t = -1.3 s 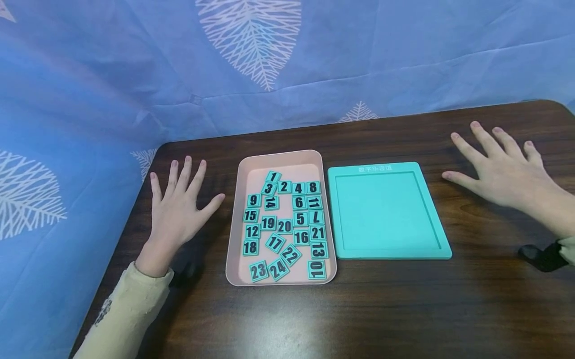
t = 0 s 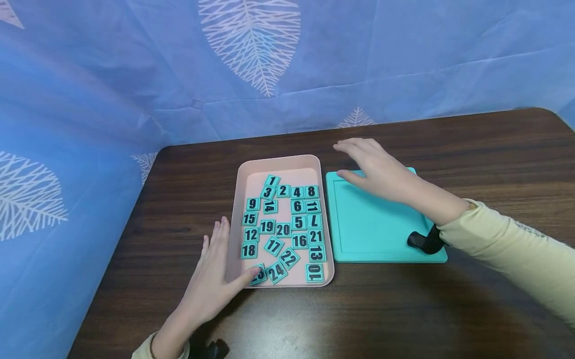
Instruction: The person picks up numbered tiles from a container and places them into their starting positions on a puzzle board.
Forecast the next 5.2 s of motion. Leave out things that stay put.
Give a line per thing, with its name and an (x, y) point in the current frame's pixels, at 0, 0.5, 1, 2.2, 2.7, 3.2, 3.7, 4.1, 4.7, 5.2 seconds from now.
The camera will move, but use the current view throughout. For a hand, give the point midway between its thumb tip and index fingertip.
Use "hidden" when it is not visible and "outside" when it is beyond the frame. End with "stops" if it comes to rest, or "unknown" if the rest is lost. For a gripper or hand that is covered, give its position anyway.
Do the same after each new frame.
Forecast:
teal number 1 tile: (272, 182) (272, 182) (272, 182) (270, 181) (269, 179) (297, 171) (333, 181) (340, 183) stops
right hand: (344, 161) (296, 170) (278, 175) (277, 181) (277, 175) (306, 165) (342, 172) (349, 174) (346, 180) (348, 187)

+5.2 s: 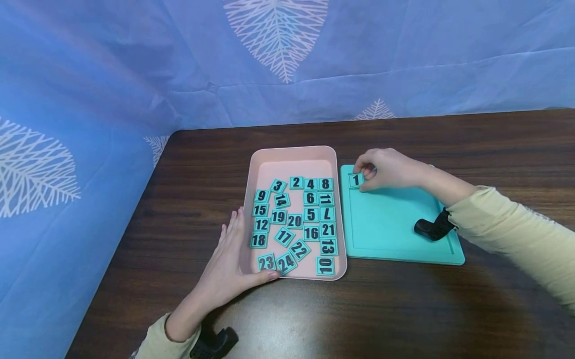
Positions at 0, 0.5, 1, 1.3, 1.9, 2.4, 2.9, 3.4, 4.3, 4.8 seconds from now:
teal number 2 tile: (296, 183) (296, 183) (296, 183) (296, 183) (296, 183) (296, 183) (296, 183) (295, 183) (295, 177) (315, 173)
right hand: (365, 183) (365, 183) (365, 184) (364, 182) (333, 163) (307, 172) (303, 182) (301, 185) (302, 178) (324, 173)

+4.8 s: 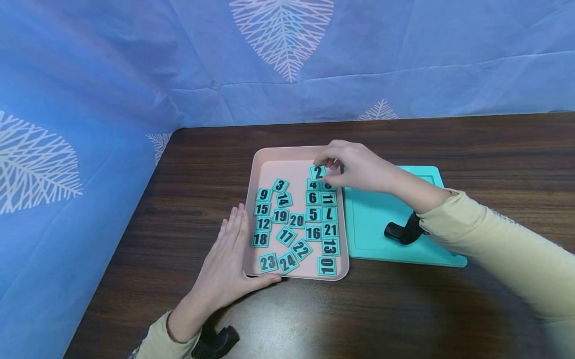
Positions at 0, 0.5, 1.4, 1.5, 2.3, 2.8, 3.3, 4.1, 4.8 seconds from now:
teal number 2 tile: (318, 173) (356, 173) (377, 179) (377, 179) (376, 180) (374, 180) (374, 181) (374, 183) hidden
right hand: (327, 173) (365, 173) (385, 179) (386, 180) (384, 181) (382, 181) (382, 181) (357, 170) (311, 172)

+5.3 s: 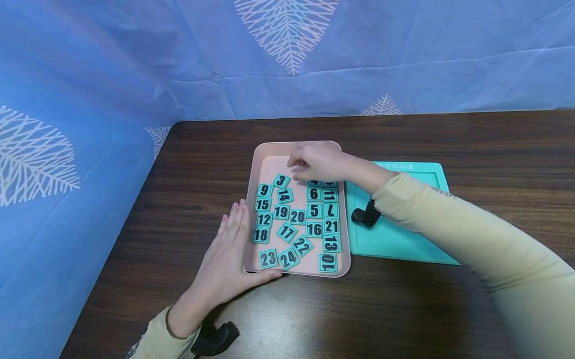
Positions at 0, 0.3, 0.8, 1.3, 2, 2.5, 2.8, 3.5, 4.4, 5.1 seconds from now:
teal number 3 tile: (281, 181) (281, 181) (281, 180) (284, 182) (287, 183) (291, 182) (302, 176) (358, 163) (396, 175) (396, 177)
right hand: (298, 173) (294, 181) (290, 182) (292, 184) (298, 180) (301, 176) (310, 169) (366, 153) (400, 165) (399, 168)

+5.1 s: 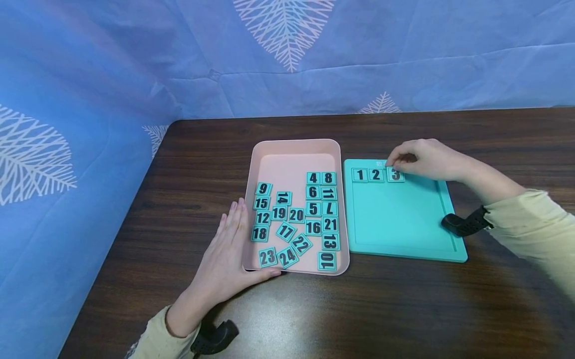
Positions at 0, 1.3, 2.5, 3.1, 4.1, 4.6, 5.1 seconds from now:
teal number 4 tile: (313, 178) (313, 178) (313, 178) (313, 178) (312, 177) (312, 176) (330, 168)
right hand: (398, 165) (395, 166) (327, 162) (315, 175) (314, 178) (317, 169) (337, 161)

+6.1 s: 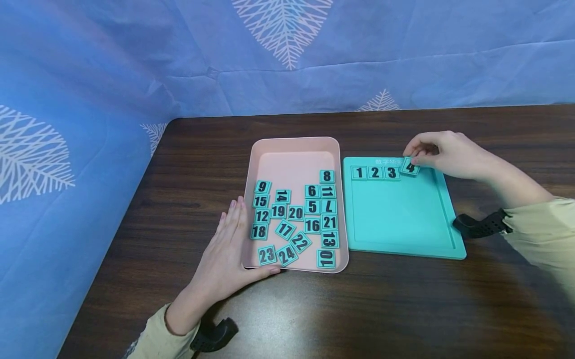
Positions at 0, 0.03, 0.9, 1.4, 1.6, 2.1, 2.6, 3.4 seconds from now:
right hand: (416, 156) (417, 157) (413, 165) (411, 166) (411, 166) (379, 167) (338, 177) (314, 207)

